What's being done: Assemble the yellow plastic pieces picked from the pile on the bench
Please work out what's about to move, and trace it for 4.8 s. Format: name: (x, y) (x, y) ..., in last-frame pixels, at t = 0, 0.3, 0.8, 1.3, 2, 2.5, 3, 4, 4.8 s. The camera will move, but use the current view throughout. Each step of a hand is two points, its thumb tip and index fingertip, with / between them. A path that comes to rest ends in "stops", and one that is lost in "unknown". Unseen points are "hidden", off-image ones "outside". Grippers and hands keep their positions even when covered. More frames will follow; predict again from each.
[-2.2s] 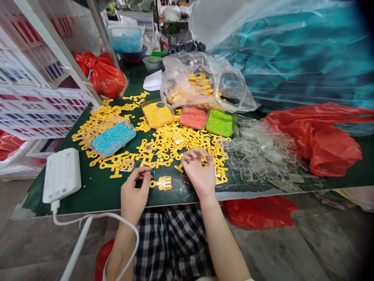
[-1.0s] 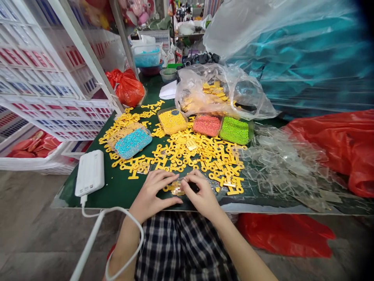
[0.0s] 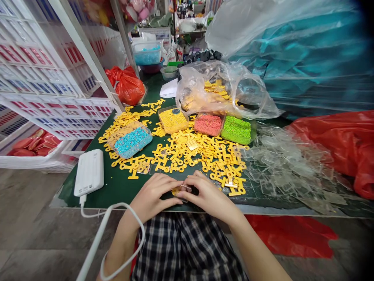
yellow toy base with ring handle and colored beads: (179, 190) (177, 188) (178, 189) (178, 189) (187, 195) (208, 195) (230, 83) hidden hidden
clear plastic cover: (183, 188) (179, 187) (178, 188) (179, 187) (190, 196) (212, 197) hidden hidden hidden
left hand: (181, 201)/(185, 184) (178, 195)/(177, 180) (177, 197)/(178, 181) (177, 196)/(178, 183) (185, 199)/(185, 190) (193, 199)/(193, 183) (165, 178)/(170, 178) (169, 180)/(171, 180) (180, 187)/(183, 183)
right hand: (177, 193)/(182, 194) (183, 196)/(180, 181) (183, 193)/(180, 181) (183, 194)/(180, 183) (190, 194)/(187, 181) (216, 190)/(213, 178) (227, 72)/(227, 70) (220, 154)/(218, 147) (188, 143)/(189, 141)

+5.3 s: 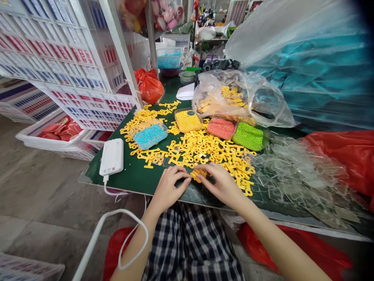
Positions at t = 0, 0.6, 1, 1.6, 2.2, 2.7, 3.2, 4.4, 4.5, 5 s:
yellow slotted plastic base: (198, 175) (191, 175) (192, 183) (193, 180) (194, 179) (194, 177) (192, 179) (189, 179) (188, 184) (189, 182)
yellow T-shaped ring handle: hidden hidden (185, 165) (186, 166) (189, 175) (194, 172) (186, 177) hidden hidden hidden
left hand: (190, 178)/(192, 179) (184, 168)/(185, 169) (192, 168)/(188, 166) (196, 165)/(198, 166) (191, 166)/(191, 171) (191, 169)/(190, 172) (191, 172)/(187, 176) (183, 160)/(178, 169) (191, 166)/(185, 175) (204, 182)/(194, 185)
right hand: (197, 175)/(192, 171) (191, 190)/(187, 175) (195, 193)/(190, 189) (194, 192)/(191, 188) (196, 183)/(195, 180) (198, 181)/(196, 178) (195, 183)/(190, 173) (194, 188)/(186, 182) (193, 190)/(186, 185) (195, 191)/(194, 194)

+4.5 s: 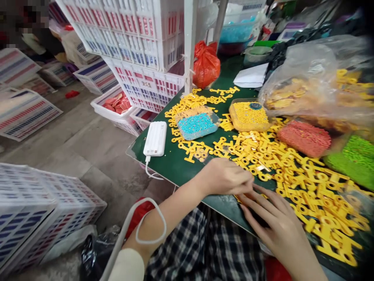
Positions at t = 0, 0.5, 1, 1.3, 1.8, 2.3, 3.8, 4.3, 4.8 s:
yellow slotted plastic base: (239, 198) (240, 197) (242, 196) (243, 196) (246, 193) stops
left hand: (251, 179)/(237, 187) (266, 206)/(245, 202) (258, 191)/(242, 190) (237, 172)/(229, 180) (239, 171)/(228, 180) (245, 161)/(227, 172) (210, 122)/(203, 124) (247, 142)/(236, 144) (256, 191)/(249, 191)
right hand: (244, 208)/(234, 197) (246, 211)/(240, 212) (245, 208)/(239, 202) (248, 205)/(240, 194) (248, 200)/(249, 187) (249, 201)/(242, 192) (251, 199)/(244, 193) (249, 201)/(251, 188) (247, 198)/(253, 187)

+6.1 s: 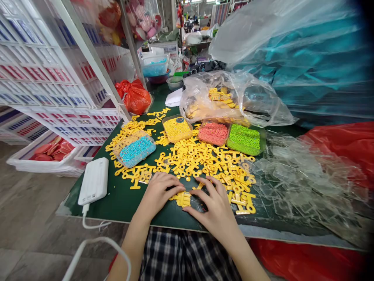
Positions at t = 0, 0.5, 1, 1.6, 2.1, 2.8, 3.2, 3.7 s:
yellow T-shaped ring handle: (174, 197) (178, 194) (178, 195) (173, 195) (170, 203) stops
left hand: (185, 187)/(184, 189) (182, 185)/(180, 189) (184, 187)/(180, 191) (177, 180)/(175, 185) (146, 147)/(146, 152) (181, 190)/(179, 191) (163, 163)/(162, 166) (171, 189)/(171, 184)
right hand: (186, 203)/(190, 194) (186, 203)/(192, 195) (186, 203)/(191, 195) (186, 201)/(189, 193) (184, 207)/(187, 198) (184, 210)/(186, 201) (184, 210)/(187, 200) (181, 214)/(186, 200)

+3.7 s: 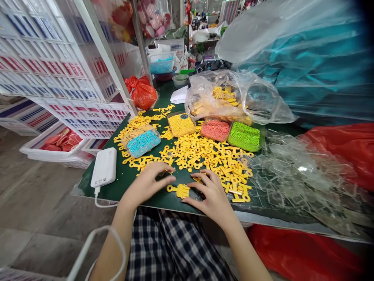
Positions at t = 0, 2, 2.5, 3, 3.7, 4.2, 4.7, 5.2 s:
left hand: (175, 176)/(174, 172) (172, 193)/(183, 188) (169, 180)/(179, 177) (157, 141)/(156, 140) (157, 143)/(154, 141) unknown

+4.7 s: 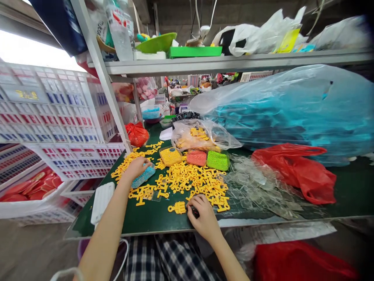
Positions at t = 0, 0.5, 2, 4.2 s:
yellow T-shaped ring handle: (172, 208) hidden hidden (175, 201)
right hand: (191, 205)/(187, 208) (189, 208)/(182, 206) (187, 208)/(184, 210) (183, 206)/(184, 208)

